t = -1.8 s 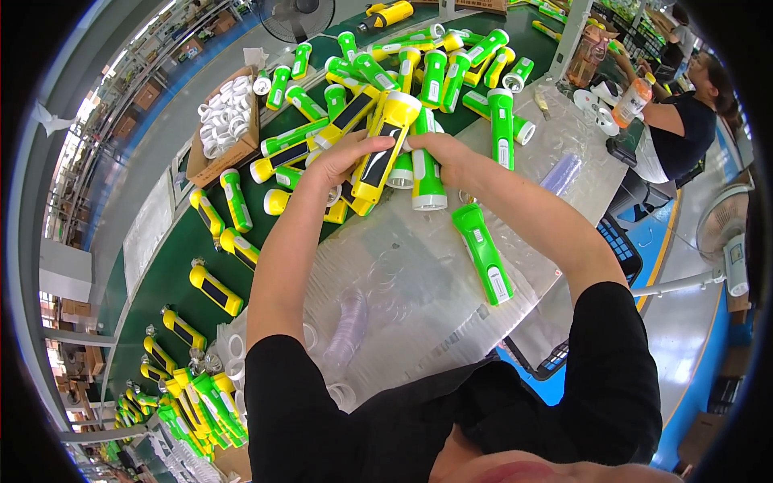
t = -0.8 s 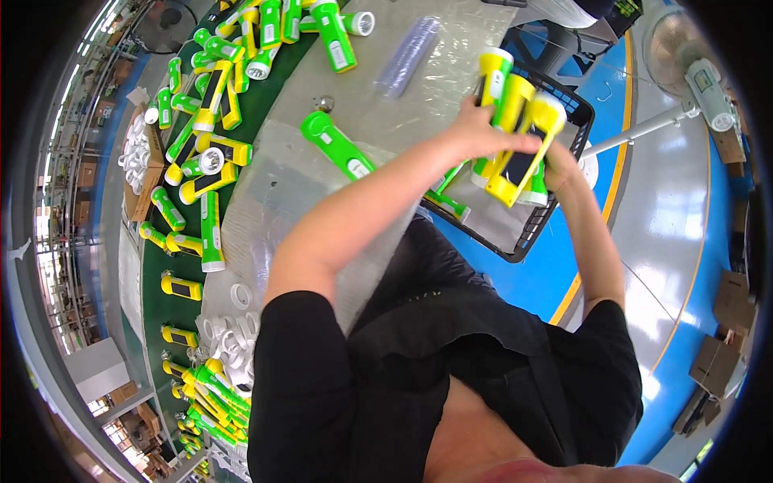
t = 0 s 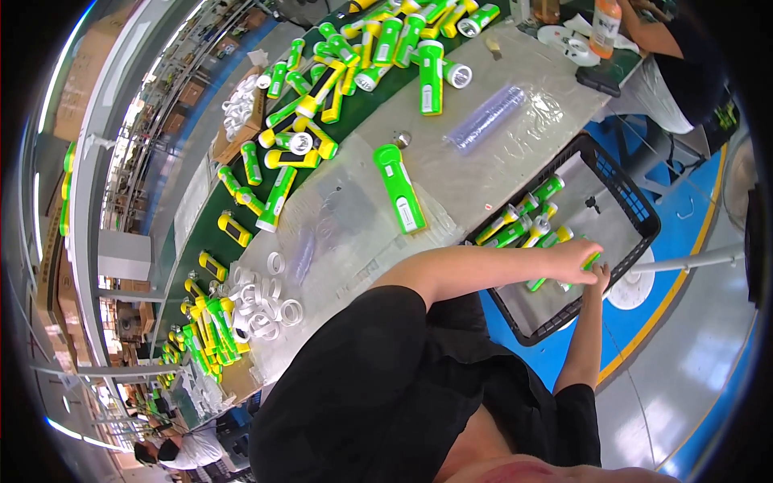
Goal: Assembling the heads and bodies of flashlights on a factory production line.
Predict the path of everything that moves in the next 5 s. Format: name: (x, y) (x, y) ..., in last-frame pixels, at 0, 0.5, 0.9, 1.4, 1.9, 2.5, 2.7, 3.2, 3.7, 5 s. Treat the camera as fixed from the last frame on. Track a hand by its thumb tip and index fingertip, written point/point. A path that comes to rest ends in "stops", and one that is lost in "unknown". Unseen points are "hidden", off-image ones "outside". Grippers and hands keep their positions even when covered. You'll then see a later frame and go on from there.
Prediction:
bunch of green and yellow flashlights: (565, 263) (550, 260) hidden hidden hidden hidden hidden hidden hidden hidden
pair of green and yellow flashlights: (273, 78) (273, 78) (273, 78) (274, 82) (274, 89) (283, 96) (283, 96) hidden hidden hidden
green and yellow flashlight with white rim: (295, 53) (295, 53) (295, 53) (295, 53) (295, 53) (293, 57) (293, 62) (317, 56) hidden hidden
left hand: (592, 281)/(599, 247) (347, 112)/(336, 87) (278, 107)/(268, 89) (279, 94)/(265, 84) (280, 107)/(263, 111) (298, 68)/(299, 68) (294, 75)/(297, 73) (325, 26)/(326, 19) (340, 57)/(337, 54) (365, 21)/(372, 27)
right hand: (595, 260)/(602, 258) (541, 288)/(557, 274) (518, 299)/(532, 283) (509, 346)/(515, 339) unknown

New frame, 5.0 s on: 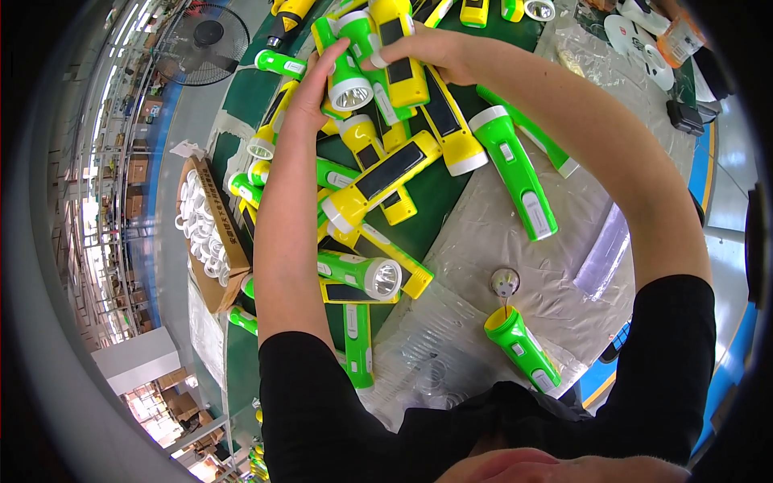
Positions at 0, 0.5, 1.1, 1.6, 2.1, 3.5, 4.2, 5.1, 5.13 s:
bunch of green and yellow flashlights: (384, 66) (373, 95) (662, 475) (641, 313) (642, 319) (602, 400) hidden hidden hidden
green and yellow flashlight body: hidden hidden hidden (312, 362) (312, 362) (312, 362) (316, 354) (302, 415) (305, 422)
green and yellow flashlight body: hidden hidden hidden hidden (308, 315) (308, 315) (308, 315) (300, 302) (293, 308)
left hand: (345, 43)/(350, 46) outside (741, 309)/(746, 227) (638, 284)/(623, 242) (670, 315)/(677, 278) (403, 344)/(395, 323) (325, 339)/(311, 293) (311, 395)/(308, 395) (315, 400)/(312, 401)
right hand: (369, 68)/(371, 55) outside (724, 284)/(717, 247) (633, 289)/(630, 270) (642, 254)/(657, 244) (496, 108)/(488, 66) (427, 380)/(417, 363) (311, 311)/(294, 277) (304, 317)/(289, 281)

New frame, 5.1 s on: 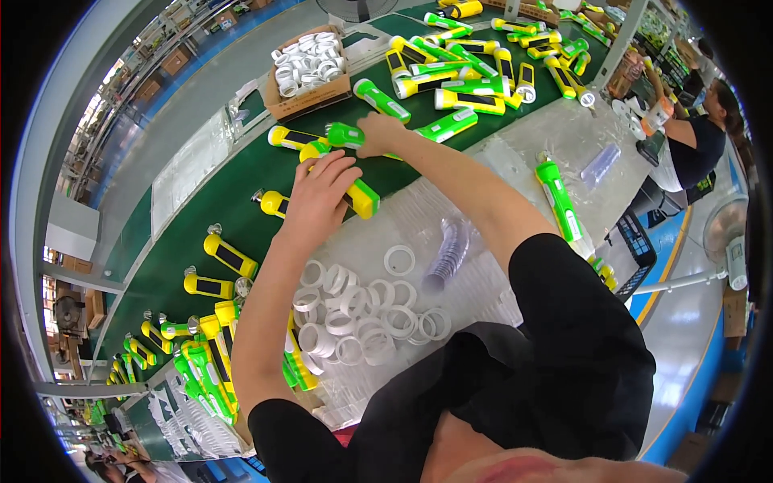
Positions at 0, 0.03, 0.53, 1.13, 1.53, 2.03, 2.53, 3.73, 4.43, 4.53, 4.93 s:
green and yellow flashlight body: (342, 180) (344, 184) (513, 246) (533, 231) stops
green and yellow flashlight body: (360, 140) (356, 136) (552, 212) (563, 307) (486, 373) (490, 350) (519, 315) (485, 333) stops
left hand: (337, 195)/(357, 171) (342, 199)/(363, 174) (500, 259)/(517, 252) (528, 247)/(531, 223) (444, 335)/(467, 317) (509, 377)/(499, 316) (436, 285)/(418, 259) (463, 314)/(471, 280) (453, 320)/(467, 276) (450, 321)/(464, 276) (456, 324)/(469, 285)
right hand: (362, 154)/(364, 126) (359, 150)/(363, 121) (545, 180)/(531, 178) (548, 315)/(542, 277) (482, 391)/(469, 352) (476, 357)/(458, 324) (517, 295)/(488, 271) (472, 312)/(441, 287) (482, 329)/(444, 295) (483, 331)/(443, 298) (472, 334)/(438, 290)

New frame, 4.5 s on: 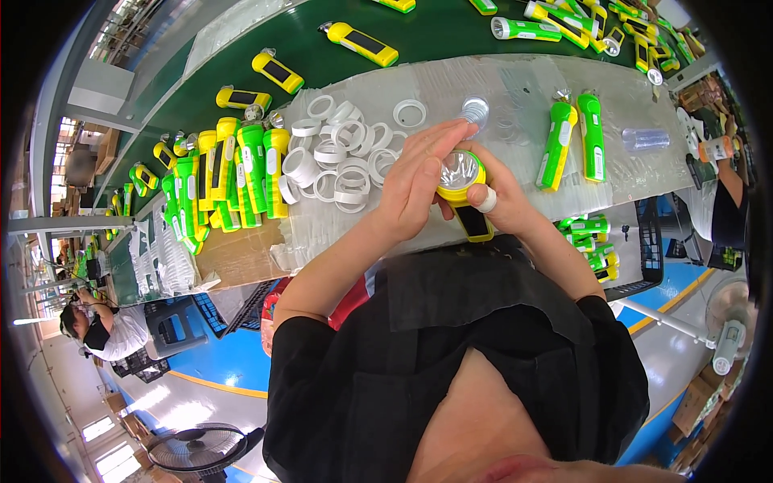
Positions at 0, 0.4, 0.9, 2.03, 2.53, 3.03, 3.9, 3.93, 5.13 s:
green and yellow flashlight body: (467, 197) (466, 198) (464, 177) (499, 193) (503, 187) (510, 187) (475, 205) (473, 206) (480, 213)
clear plastic lens: (458, 169) (458, 174) (458, 152) hidden hidden hidden hidden hidden hidden
left hand: (435, 162)/(466, 128) (441, 172)/(469, 137) (431, 140)/(441, 96) (435, 187)/(439, 167) (417, 181)/(422, 158) (426, 175)/(428, 153) (442, 156)/(451, 137) (443, 159)/(455, 144) (430, 163)/(438, 147)
right hand: (468, 188)/(439, 151) (455, 189)/(436, 142) (462, 167)/(443, 127) (484, 193)/(495, 145) (492, 194)/(502, 146) (498, 194)/(518, 150) (458, 212)/(473, 164) (456, 216)/(470, 167) (478, 177)/(455, 160)

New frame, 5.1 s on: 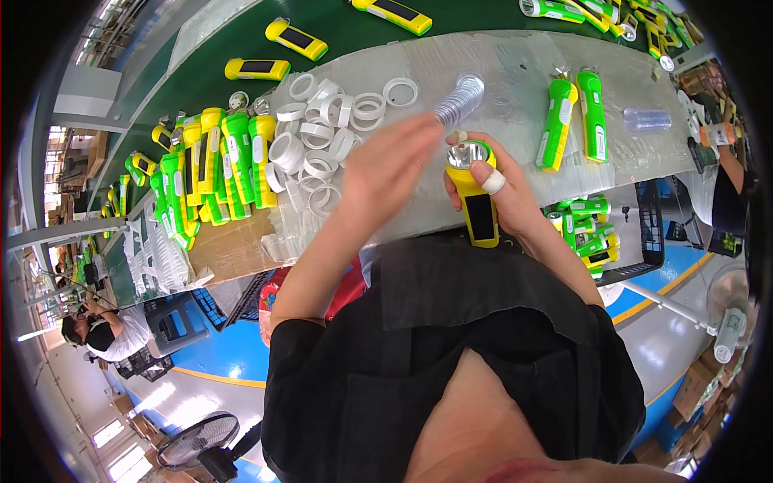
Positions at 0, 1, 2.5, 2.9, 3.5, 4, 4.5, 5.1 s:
green and yellow flashlight body: (477, 197) (467, 210) (481, 141) (496, 150) (490, 157) (488, 154) (517, 209) outside
green and yellow flashlight body: (394, 13) (394, 13) (394, 13) (394, 13) (394, 13) (394, 13) (394, 13) outside
white plastic ring: hidden hidden (496, 98) (537, 122) (514, 118) (527, 133) (631, 264) outside
left hand: (421, 144)/(429, 127) (445, 180)/(469, 155) (468, 141)/(469, 100) (496, 146)/(497, 103) (511, 135)/(502, 103) (508, 136)/(502, 106) (496, 239)/(523, 159) (438, 19)/outside
right hand: (473, 158)/(448, 141) (458, 184)/(435, 158) (484, 119)/(470, 59) (516, 131)/(507, 97) (490, 121)/(530, 91) (497, 133)/(510, 94) (534, 190)/(523, 133) outside

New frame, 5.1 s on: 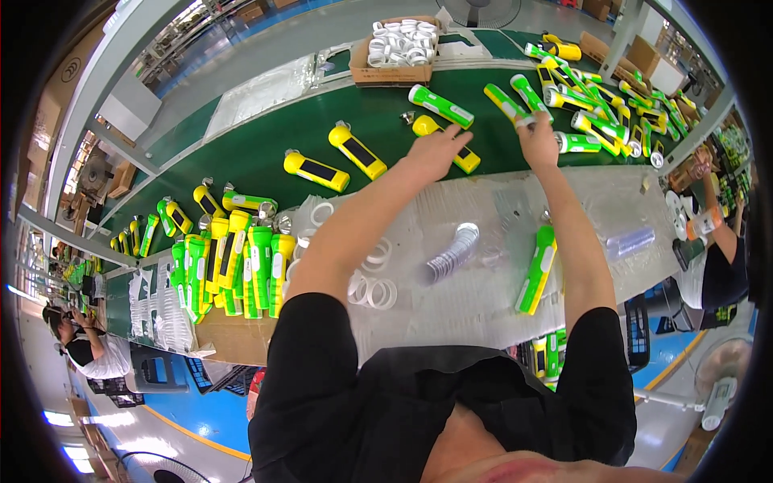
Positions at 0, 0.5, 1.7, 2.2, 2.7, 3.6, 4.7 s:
green and yellow flashlight body: (510, 109) (504, 131) stops
green and yellow flashlight body: (447, 144) (471, 236) (463, 358) (458, 353) (442, 365) (455, 311) (453, 311)
white plastic ring: (527, 124) (500, 166) stops
clear plastic lens: hidden hidden hidden (419, 268) (442, 317) (487, 253) (449, 263)
left hand: (447, 158)/(467, 136) (460, 256)/(492, 255) (429, 278)/(420, 245) (426, 280)/(421, 250) (431, 328)/(445, 303) (396, 248)/(388, 238) (448, 301)/(451, 268)
right hand: (516, 123)/(531, 118) (468, 178)/(453, 199) (474, 309)/(460, 287) (464, 309)/(451, 289) (444, 324)/(433, 304) (483, 262)/(469, 230) (460, 274)/(460, 228)

